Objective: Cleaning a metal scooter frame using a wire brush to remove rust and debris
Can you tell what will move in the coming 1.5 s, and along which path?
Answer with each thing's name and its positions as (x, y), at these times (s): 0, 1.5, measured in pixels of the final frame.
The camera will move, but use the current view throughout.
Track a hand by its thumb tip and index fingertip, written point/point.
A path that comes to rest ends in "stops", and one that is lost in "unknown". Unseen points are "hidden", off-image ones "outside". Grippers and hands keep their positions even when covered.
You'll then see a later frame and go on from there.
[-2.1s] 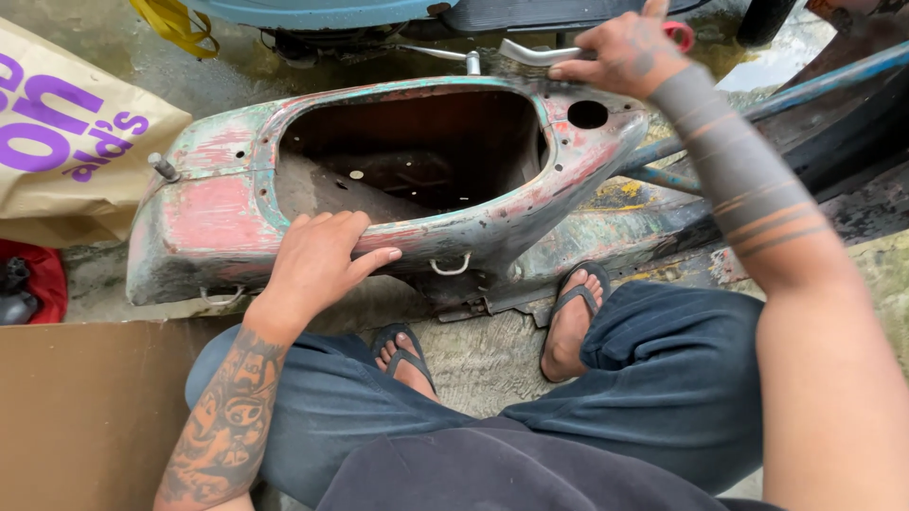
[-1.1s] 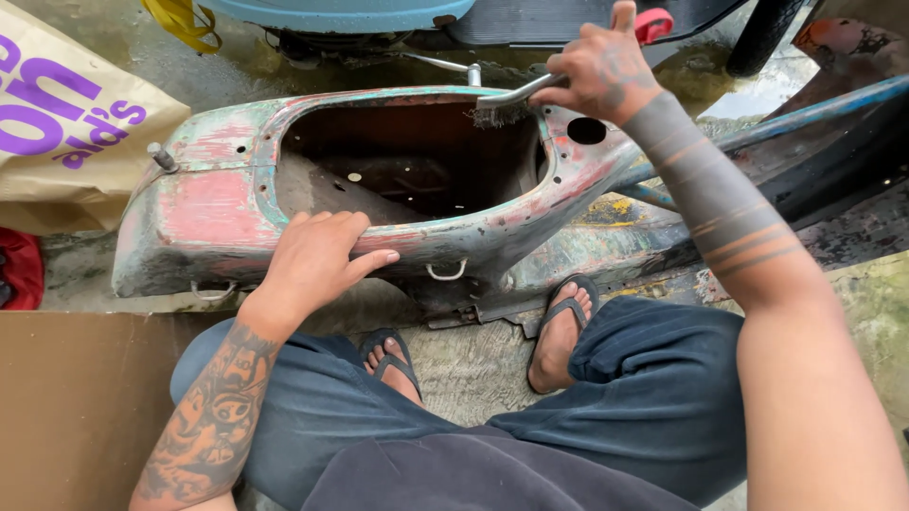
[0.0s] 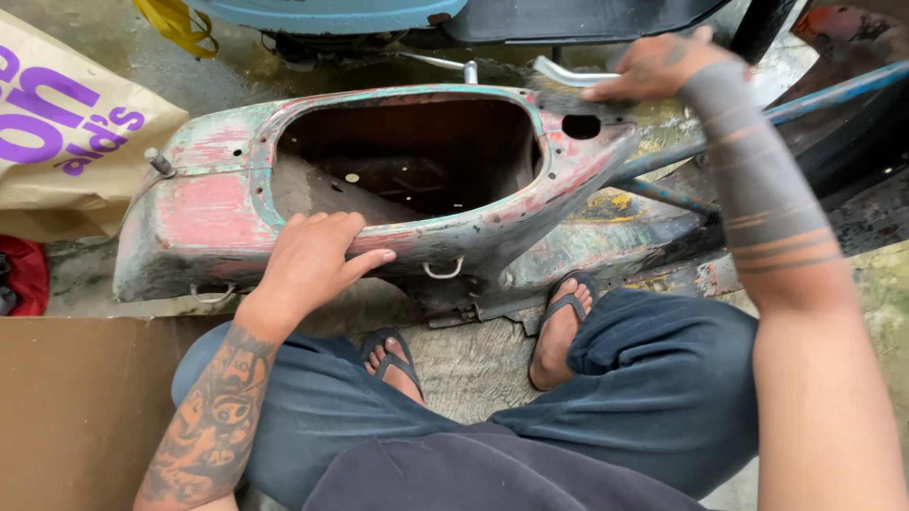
wire brush with red handle: (625, 80) (607, 73)
right hand: (578, 93)/(633, 105) (554, 85)/(605, 95)

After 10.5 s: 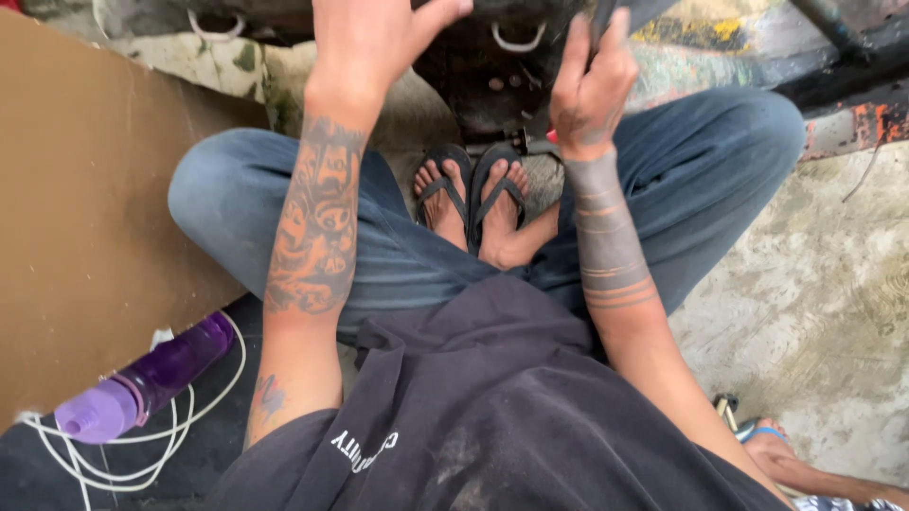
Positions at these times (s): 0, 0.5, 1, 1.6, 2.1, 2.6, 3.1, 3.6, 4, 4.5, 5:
wire brush with red handle: (598, 28) (626, 41) outside outside outside outside outside (585, 3) outside (594, 10) (675, 108)
right hand: (591, 14)/outside (612, 36)/(603, 45) outside outside outside outside outside (567, 16)/outside outside (574, 32)/(601, 16) (653, 107)/(654, 116)

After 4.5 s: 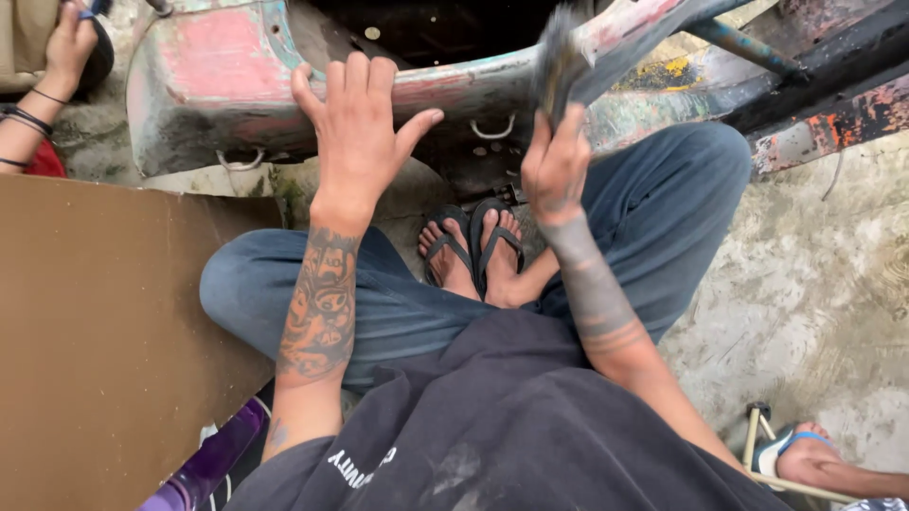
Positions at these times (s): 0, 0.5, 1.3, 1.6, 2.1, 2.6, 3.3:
wire brush with red handle: (558, 92) (645, 154) (643, 148) (649, 157) (576, 175) (561, 63) (552, 109)
left hand: (437, 107)/(384, 74) (482, 102)/(441, 52) (561, 70)/(520, 38) outside (384, 77)/(345, 68) (380, 79)/(332, 69) (379, 78)/(334, 70)
right hand: (545, 112)/(565, 95) (626, 156)/(628, 163) (627, 149)/(626, 158) (631, 156)/(630, 163) (568, 185)/(570, 179) (549, 112)/(584, 68) (546, 149)/(566, 116)

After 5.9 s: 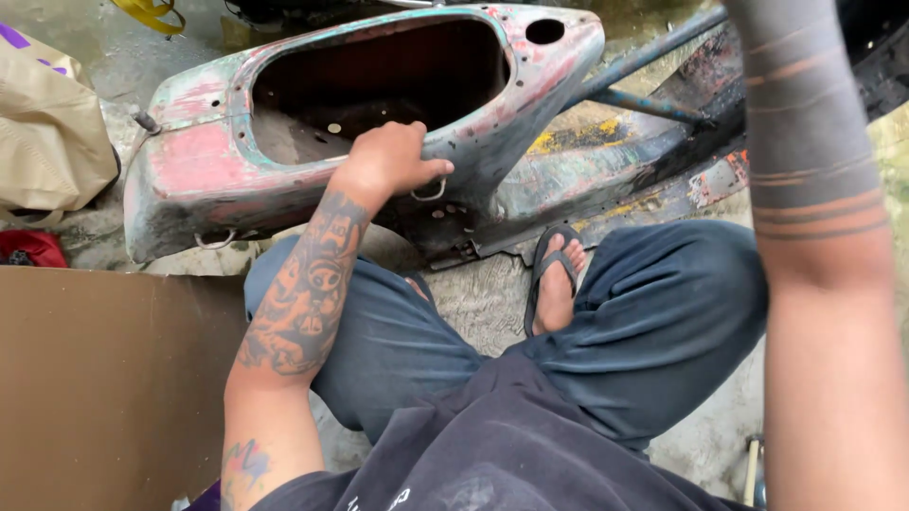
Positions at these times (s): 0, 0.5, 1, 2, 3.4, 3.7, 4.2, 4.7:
wire brush with red handle: hidden hidden outside (537, 15) outside outside outside outside

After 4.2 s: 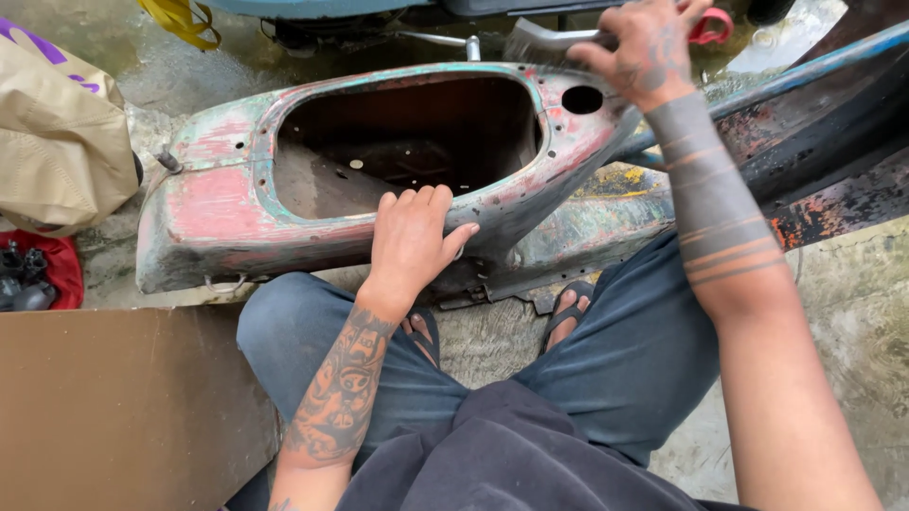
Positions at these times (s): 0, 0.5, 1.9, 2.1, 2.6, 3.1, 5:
wire brush with red handle: (608, 35) (572, 32) (603, 41) (612, 33) (615, 34) (598, 32) hidden
right hand: (566, 52)/(609, 45) (533, 47)/(575, 41) (559, 59)/(609, 52) (565, 50)/(612, 45) (567, 49)/(611, 44) (551, 46)/(592, 41) unknown

